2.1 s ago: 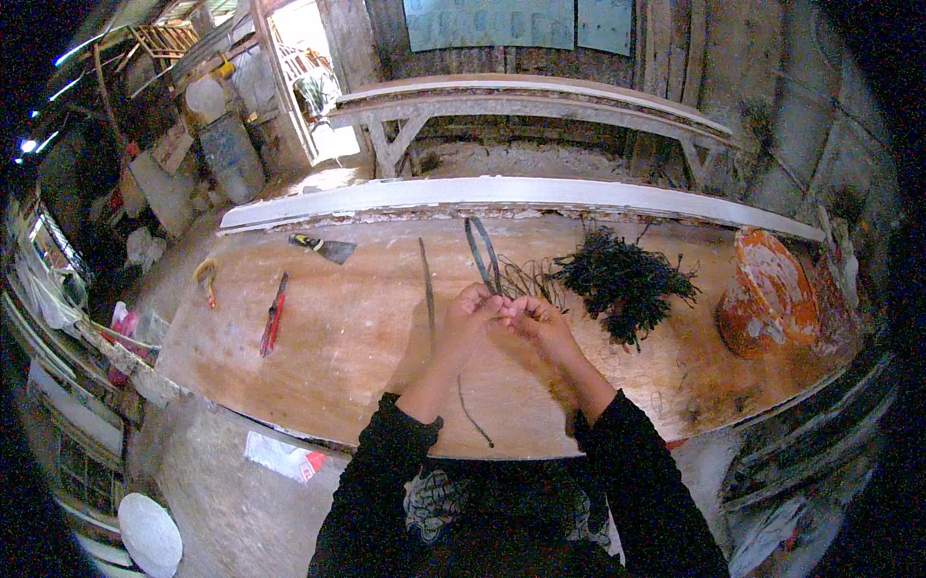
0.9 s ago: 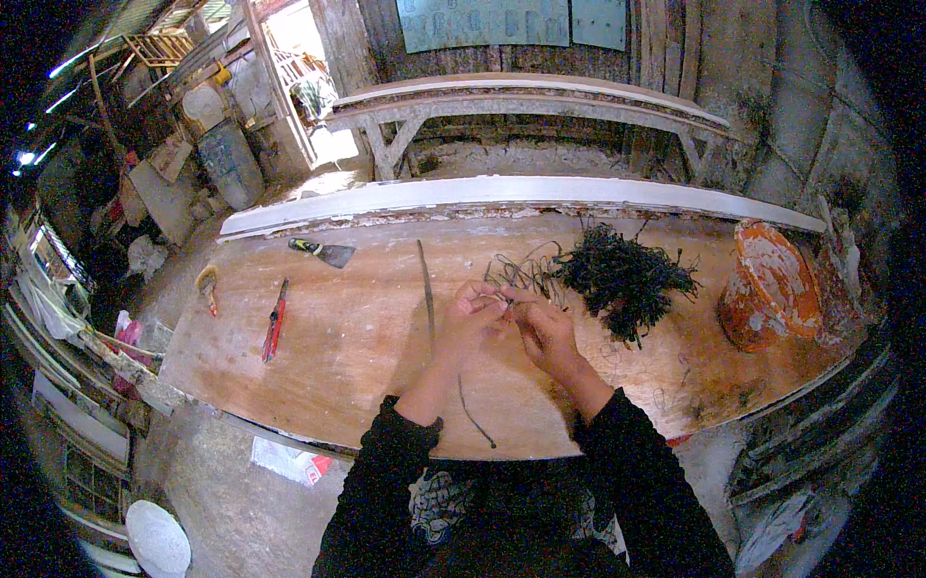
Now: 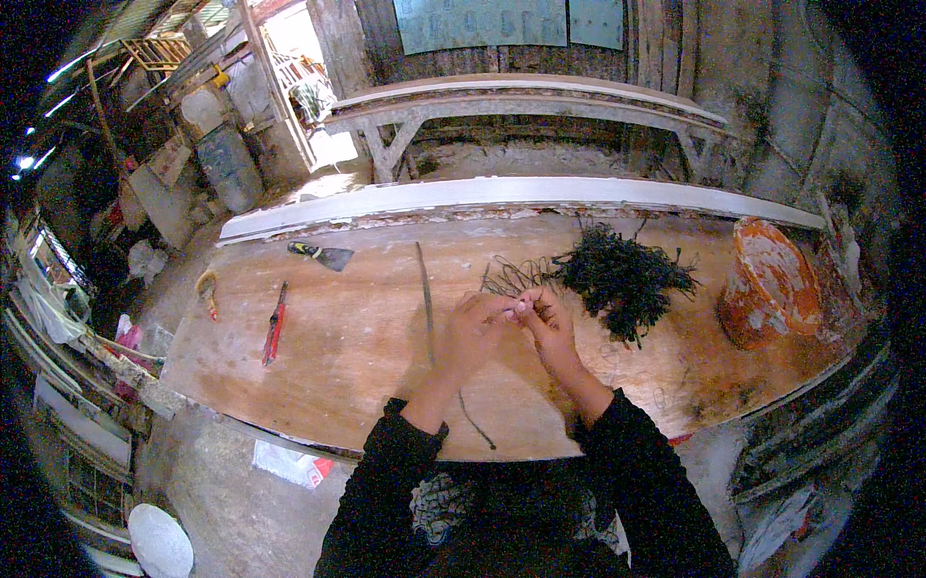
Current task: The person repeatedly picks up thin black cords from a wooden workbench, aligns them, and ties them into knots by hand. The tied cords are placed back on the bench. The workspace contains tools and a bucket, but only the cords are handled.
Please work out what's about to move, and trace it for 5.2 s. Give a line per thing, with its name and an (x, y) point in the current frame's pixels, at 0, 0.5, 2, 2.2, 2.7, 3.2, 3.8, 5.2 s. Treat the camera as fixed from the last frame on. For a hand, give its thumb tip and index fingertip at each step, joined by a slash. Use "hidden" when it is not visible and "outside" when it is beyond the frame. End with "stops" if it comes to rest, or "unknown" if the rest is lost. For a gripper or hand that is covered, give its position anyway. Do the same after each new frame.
thin black cord: (515, 309) (510, 312) (507, 317) (509, 322) (518, 337) (498, 307) (515, 304) (489, 304)
left hand: (508, 316)/(508, 304) (507, 313)/(501, 288) (501, 310)/(502, 299) (503, 309)/(504, 300) (496, 309)/(497, 305) (480, 301)/(478, 300) (501, 309)/(500, 295) (460, 296)/(459, 285)

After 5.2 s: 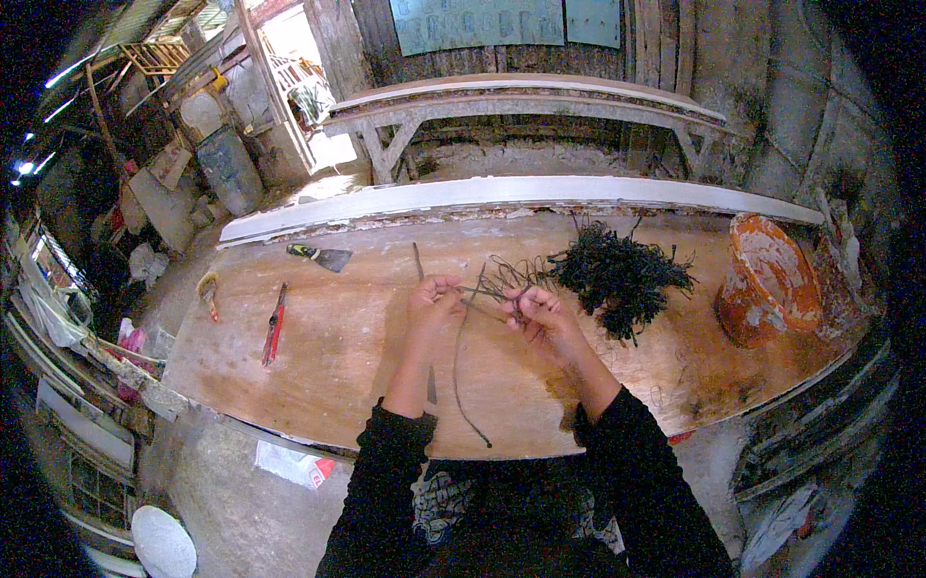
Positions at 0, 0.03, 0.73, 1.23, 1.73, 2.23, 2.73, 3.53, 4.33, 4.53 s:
thin black cord: (485, 299) (485, 299) (518, 303) (511, 303) (526, 307) (469, 294) (480, 303) (511, 288) (486, 304) (518, 305)
left hand: (456, 291)/(455, 280) (458, 292)/(456, 280) (514, 335)/(510, 299) (503, 329)/(502, 296) (516, 357)/(518, 338) (441, 280)/(437, 277) (461, 288)/(459, 285) (492, 311)/(486, 311) (474, 297)/(472, 295) (513, 341)/(510, 335)
right hand: (520, 302)/(511, 298) (521, 303)/(512, 299) (519, 304)/(521, 281) (513, 305)/(509, 288) (532, 290)/(530, 278) (503, 317)/(499, 311) (501, 325)/(503, 322) (539, 284)/(542, 281) (502, 323)/(509, 322) (530, 291)/(535, 291)

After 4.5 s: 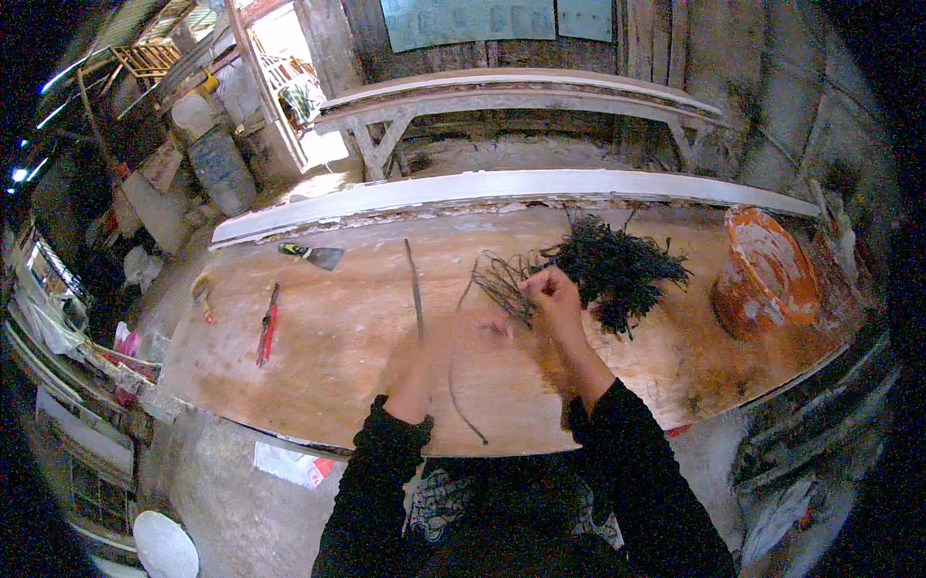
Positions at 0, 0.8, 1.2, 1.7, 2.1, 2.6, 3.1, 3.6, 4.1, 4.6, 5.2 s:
thin black cord: (518, 305) (470, 298) (458, 313) (532, 309) (511, 289) (455, 311) (505, 302) (526, 297) (460, 309) (506, 302) (513, 285)
left hand: (513, 341)/(510, 335) (451, 280)/(446, 285) (453, 285)/(450, 288) (520, 343)/(516, 339) (498, 311)/(494, 311) (446, 282)/(443, 285) (499, 315)/(499, 315) (512, 325)/(504, 326) (448, 282)/(446, 284) (490, 309)/(489, 305) (482, 301)/(479, 301)
right hand: (530, 290)/(536, 290) (494, 331)/(494, 326) (477, 363)/(469, 352) (540, 289)/(542, 292) (545, 278)/(548, 273) (476, 353)/(468, 345) (523, 300)/(523, 298) (544, 284)/(544, 274) (477, 354)/(474, 346) (515, 302)/(520, 304) (537, 276)/(543, 275)

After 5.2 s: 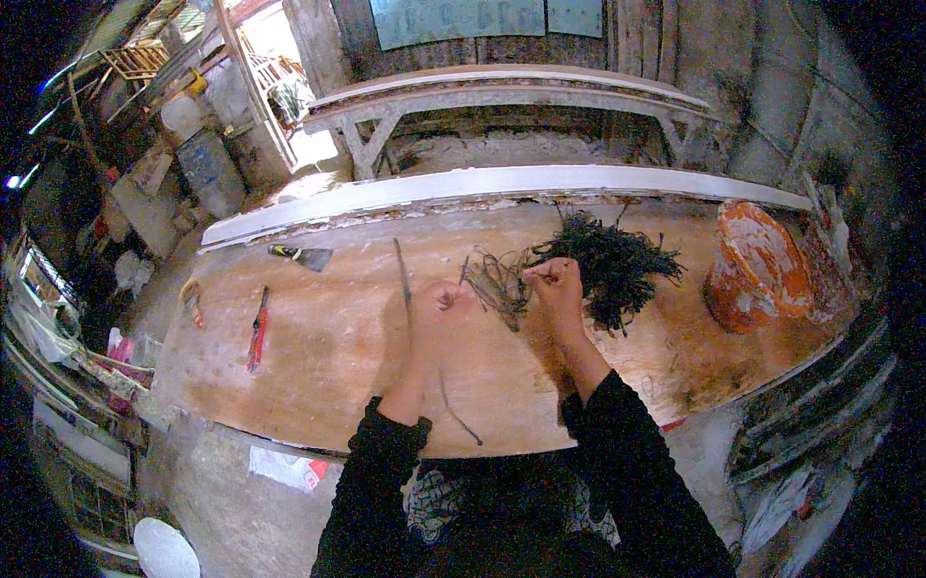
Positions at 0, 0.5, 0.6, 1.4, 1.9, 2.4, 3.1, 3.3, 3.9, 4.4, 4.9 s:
thin black cord: (498, 283) (434, 308) (436, 307) (529, 301) (466, 287) (456, 288) (447, 295) (507, 295) (500, 288) hidden hidden
thin black cord: (440, 373) (440, 373) (440, 373) (440, 373) (440, 373) (440, 373) (440, 373) (440, 373) (427, 385) (458, 286) (469, 290)
left hand: (467, 300)/(463, 301) (427, 282)/(426, 283) (428, 283)/(427, 284) (528, 347)/(529, 344) (428, 276)/(428, 277) (415, 274)/(419, 276) (410, 272)/(417, 278) (438, 285)/(433, 287) (433, 293)/(428, 290) (446, 288)/(448, 283) (438, 284)/(438, 278)
right hand: (522, 273)/(528, 271) (462, 360)/(454, 353) (464, 359)/(456, 352) (531, 272)/(532, 267) (500, 301)/(498, 299) (493, 306)/(494, 305) (480, 323)/(489, 321) (512, 285)/(521, 285) (501, 297)/(505, 279) (537, 261)/(499, 277) (518, 307)/(511, 303)

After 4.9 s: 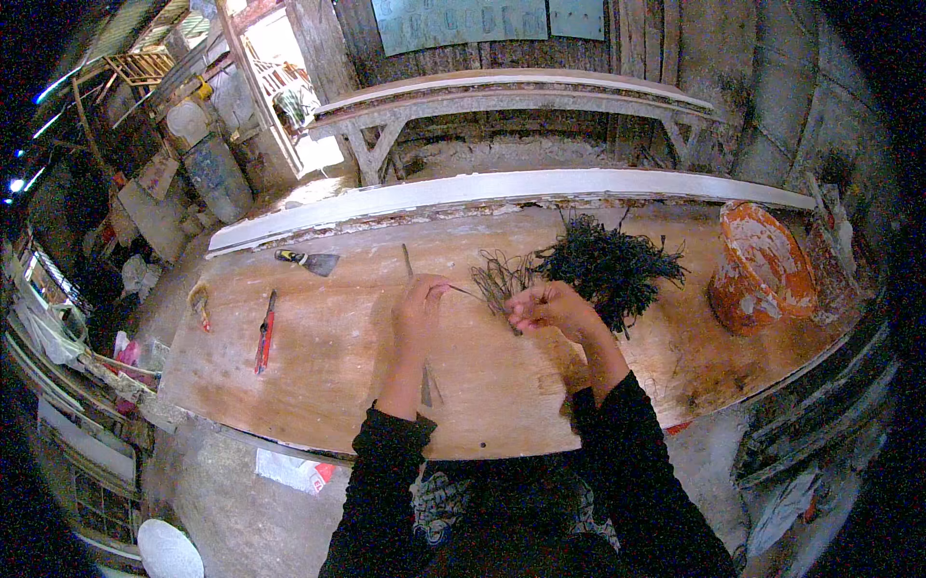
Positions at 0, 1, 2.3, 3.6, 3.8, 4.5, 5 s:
thin black cord: (466, 293) (517, 260) (477, 245) (433, 293) (478, 262) (506, 274) (488, 305)
left hand: (442, 288)/(441, 283) (448, 298)/(443, 294) (481, 306)/(481, 305) (478, 302)/(473, 301) (477, 306)/(472, 301) (474, 306)/(469, 300) (484, 312)/(474, 287)
right hand: (521, 310)/(514, 307) (612, 245)/(608, 238) (493, 314)/(494, 313) (495, 305)/(491, 307) (495, 303)/(492, 308) (493, 323)/(488, 318) (494, 307)/(496, 306)

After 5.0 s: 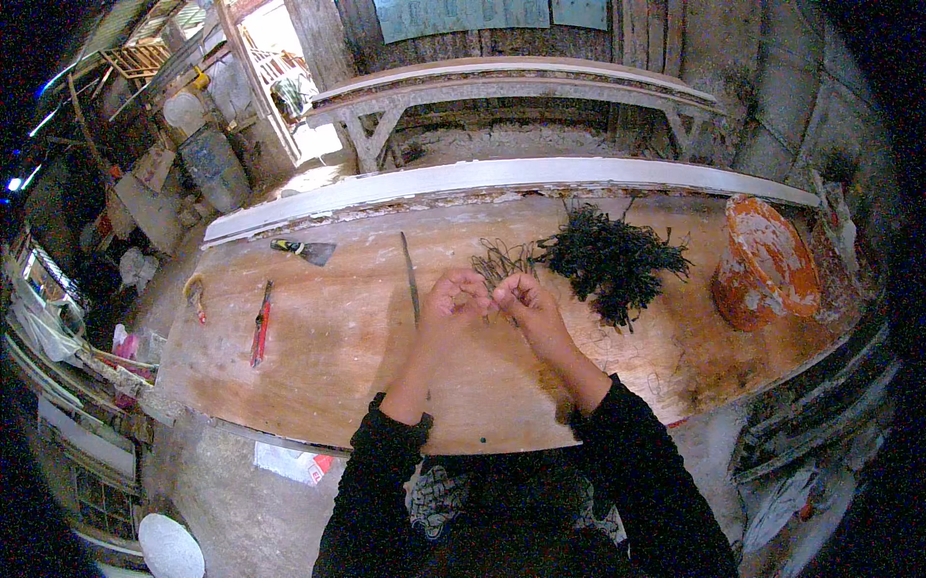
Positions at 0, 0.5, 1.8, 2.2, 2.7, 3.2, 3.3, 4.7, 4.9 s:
thin black cord: (491, 296) (503, 317) (494, 344) (497, 334) (500, 338) (508, 346) (488, 291) (474, 283) (476, 286)
left hand: (486, 303)/(476, 277) (488, 303)/(476, 276) (482, 304)/(482, 296) (486, 306)/(487, 293) (477, 297)/(477, 299) (457, 283)/(458, 283) (466, 284)/(465, 273) (446, 278)/(446, 279) (457, 283)/(457, 290)
right hand: (497, 298)/(499, 297) (499, 293)/(497, 295) (496, 304)/(487, 302) (500, 300)/(497, 301) (486, 307)/(489, 299) (488, 316)/(487, 311) (496, 301)/(495, 291) (518, 288)/(511, 276) (504, 300)/(508, 282)

